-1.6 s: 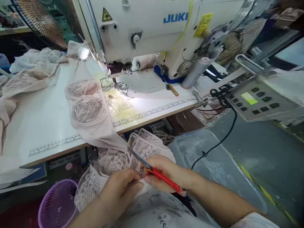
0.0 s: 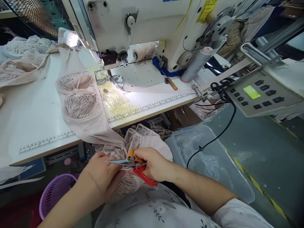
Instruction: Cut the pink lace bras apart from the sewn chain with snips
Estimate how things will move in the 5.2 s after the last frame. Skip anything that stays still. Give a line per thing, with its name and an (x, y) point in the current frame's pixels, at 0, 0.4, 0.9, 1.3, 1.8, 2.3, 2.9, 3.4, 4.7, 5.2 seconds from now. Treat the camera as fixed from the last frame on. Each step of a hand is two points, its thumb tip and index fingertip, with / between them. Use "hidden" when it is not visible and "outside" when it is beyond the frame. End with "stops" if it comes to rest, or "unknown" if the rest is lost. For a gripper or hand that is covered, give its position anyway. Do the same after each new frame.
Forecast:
red and orange handled scissors: (134, 164) (142, 169) (145, 175) (145, 166) (145, 152) (145, 149) (146, 159) (150, 164) (142, 185) outside
pink lace bra: (127, 181) (118, 183) (117, 186) (130, 181) (141, 178) (137, 180) (134, 179) (131, 180) (122, 183) (110, 212)
left hand: (119, 170)/(121, 175) (94, 176)/(100, 175) (98, 175)/(92, 176) (113, 164)/(110, 152) (127, 163)/(127, 148) (130, 166)/(131, 176) (128, 161)/(115, 174) (129, 162)/(120, 171) (112, 171)/(114, 175) unknown
right hand: (132, 174)/(144, 165) (134, 175)/(144, 171) (134, 184)/(143, 180) unknown

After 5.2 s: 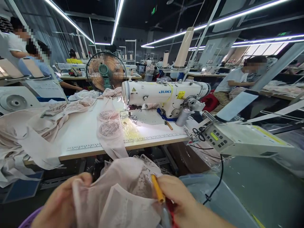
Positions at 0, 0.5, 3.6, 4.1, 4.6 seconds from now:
red and orange handled scissors: (164, 206) (167, 162) (142, 160) (143, 159) (143, 155)
pink lace bra: (121, 196) (131, 188) hidden hidden hidden
pink lace bra: (109, 125) (109, 125) (129, 183) (138, 177) (142, 175)
right hand: (157, 202)/(168, 208) (161, 163)/(169, 167) (143, 167)/(149, 162) (145, 167)/(150, 162) (144, 163)/(150, 158)

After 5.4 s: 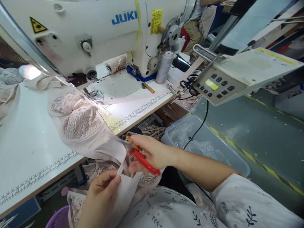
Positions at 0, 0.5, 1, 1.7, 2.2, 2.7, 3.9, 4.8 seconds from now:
red and orange handled scissors: (134, 151) (144, 181) (139, 180) (151, 174) (149, 152) (127, 186) (128, 166) (139, 170)
pink lace bra: (128, 189) (123, 193) (120, 196) (127, 199) (124, 194) (112, 213) (122, 209) (120, 203)
left hand: (120, 176)/(121, 174) (117, 174)/(116, 182) (117, 174)/(115, 184) (120, 192)/(123, 190) (111, 197)/(114, 199) (91, 212)/(101, 204) (113, 181)/(108, 157) (117, 174)/(109, 185)
right hand: (128, 174)/(133, 157) (148, 194)/(155, 187) (135, 196)/(149, 188) (144, 178)/(156, 174) (146, 159)/(154, 159) (130, 195)/(133, 188) (113, 181)/(116, 172) (139, 189)/(148, 172)

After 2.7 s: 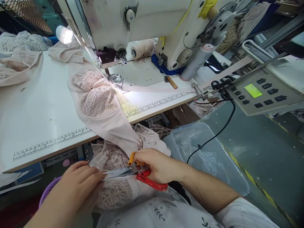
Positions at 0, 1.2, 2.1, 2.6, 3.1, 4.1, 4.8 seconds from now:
red and orange handled scissors: (135, 170) (148, 150) (150, 158) (147, 160) (144, 161) (153, 160) (149, 163)
pink lace bra: (119, 189) (133, 188) (128, 182) (126, 183) (123, 184) (129, 187) (127, 197)
left hand: (99, 183)/(108, 179) (127, 161)/(124, 138) (130, 156)/(120, 164) (128, 156)/(120, 163) (126, 157)/(117, 164) (120, 163)/(117, 172) (119, 174)/(123, 179)
right hand: (137, 178)/(142, 173) (130, 160)/(134, 154) (148, 176)/(158, 162) (145, 176)/(156, 163) (140, 179)/(154, 164) (149, 178)/(163, 163) (147, 179)/(157, 166)

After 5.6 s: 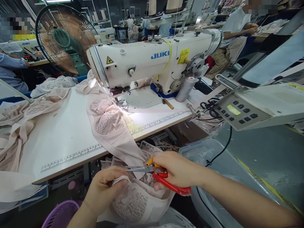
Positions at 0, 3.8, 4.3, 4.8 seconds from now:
red and orange handled scissors: (153, 170) (149, 173) (148, 191) (143, 167)
pink lace bra: (106, 118) (123, 162) (165, 205) (128, 196)
pink lace bra: (88, 85) (103, 117) (107, 116) (109, 115)
right hand: (153, 187)/(163, 172) (145, 184)/(150, 179) (154, 199)/(154, 195) (147, 174)/(151, 169)

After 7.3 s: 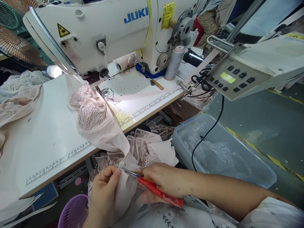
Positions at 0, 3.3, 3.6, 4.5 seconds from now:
red and orange handled scissors: (139, 177) (146, 176) (147, 175) (151, 154)
pink lace bra: (126, 190) (120, 199) (120, 195) (141, 191)
left hand: (121, 168)/(119, 180) (96, 194)/(91, 200) (93, 185)/(86, 177) (133, 166)/(125, 145)
right hand: (150, 189)/(153, 189) (155, 182)/(154, 177) (153, 185)/(152, 179) (135, 165)/(140, 160)

